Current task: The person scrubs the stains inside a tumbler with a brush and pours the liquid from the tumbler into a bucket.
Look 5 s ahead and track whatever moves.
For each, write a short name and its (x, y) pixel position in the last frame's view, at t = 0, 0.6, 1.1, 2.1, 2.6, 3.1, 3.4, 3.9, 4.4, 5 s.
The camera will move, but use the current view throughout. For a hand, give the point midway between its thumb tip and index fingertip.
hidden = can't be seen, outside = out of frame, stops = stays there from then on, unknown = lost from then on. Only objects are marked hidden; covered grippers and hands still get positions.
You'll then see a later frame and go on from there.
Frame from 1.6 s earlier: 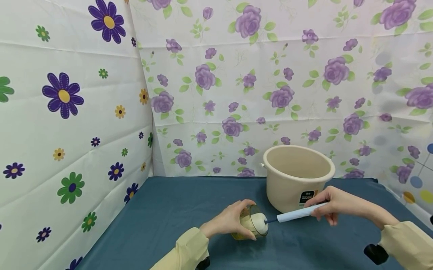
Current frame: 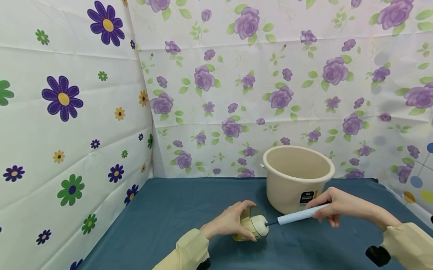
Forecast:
sponge brush with light blue handle: (290, 218) (291, 212) (293, 212) (294, 213) (295, 211) (298, 215) (298, 216) (296, 210) (297, 211) (299, 216)
right hand: (305, 209) (307, 204) (309, 204) (311, 203) (312, 202) (316, 206) (316, 206) (313, 200) (315, 202) (318, 206)

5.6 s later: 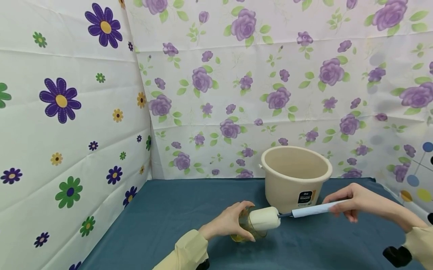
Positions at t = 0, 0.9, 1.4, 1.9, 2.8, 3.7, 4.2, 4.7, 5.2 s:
sponge brush with light blue handle: (301, 212) (329, 217) (331, 227) (333, 232) (336, 239) (337, 243) stops
right hand: (323, 202) (354, 209) (357, 218) unknown

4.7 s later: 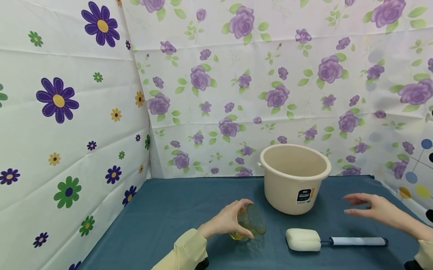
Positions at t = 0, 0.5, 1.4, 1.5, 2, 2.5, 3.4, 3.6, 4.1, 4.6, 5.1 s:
yellow-tinted glass tumbler: (248, 224) (248, 223) (248, 223) (248, 223) (249, 222) (248, 218) (248, 180) (248, 175) (252, 162) (257, 151) (262, 145)
right hand: (338, 202) (331, 182) (321, 160) stops

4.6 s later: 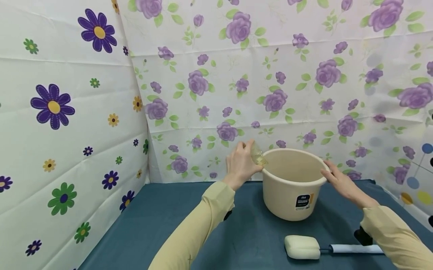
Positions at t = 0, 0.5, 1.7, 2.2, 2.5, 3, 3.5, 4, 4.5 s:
yellow-tinted glass tumbler: (254, 155) (260, 149) (261, 156) (253, 172) (251, 189) (251, 211) (253, 225) (253, 232) (250, 233)
left hand: (255, 152) (267, 149) (263, 155) (251, 168) (248, 181) (246, 201) (250, 217) (248, 224) (244, 226)

